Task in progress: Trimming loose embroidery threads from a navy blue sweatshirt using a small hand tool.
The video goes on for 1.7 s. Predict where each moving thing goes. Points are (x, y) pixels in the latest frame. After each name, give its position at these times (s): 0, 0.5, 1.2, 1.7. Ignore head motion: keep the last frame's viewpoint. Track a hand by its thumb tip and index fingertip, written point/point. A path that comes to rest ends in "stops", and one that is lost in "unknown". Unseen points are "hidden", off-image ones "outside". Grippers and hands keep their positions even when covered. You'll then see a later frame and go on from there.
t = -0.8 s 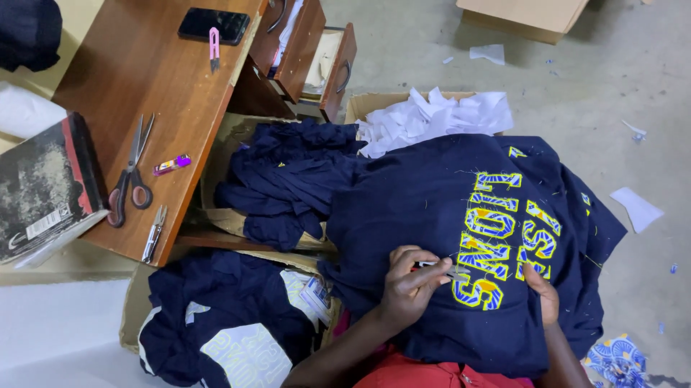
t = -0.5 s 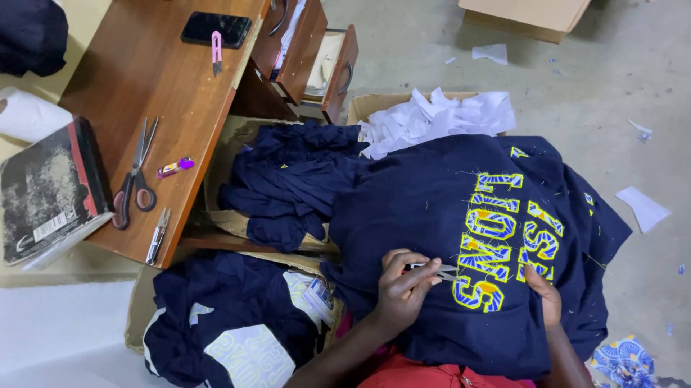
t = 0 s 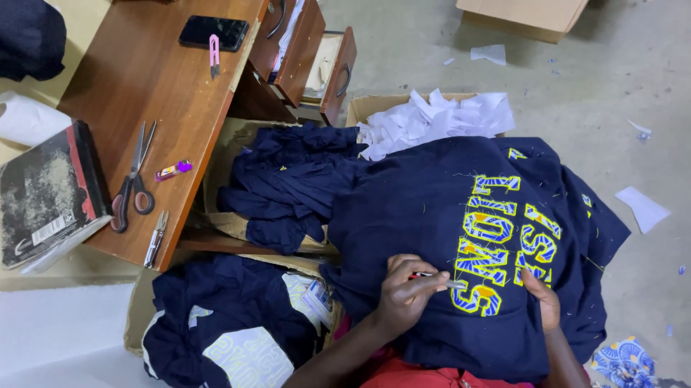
left hand: (444, 280)/(447, 276) (441, 267)/(440, 259) (443, 270)/(445, 265) (443, 269)/(448, 262)
right hand: (522, 270)/(495, 254) (522, 277)/(499, 259) (521, 279)/(504, 261) (523, 280)/(509, 269)

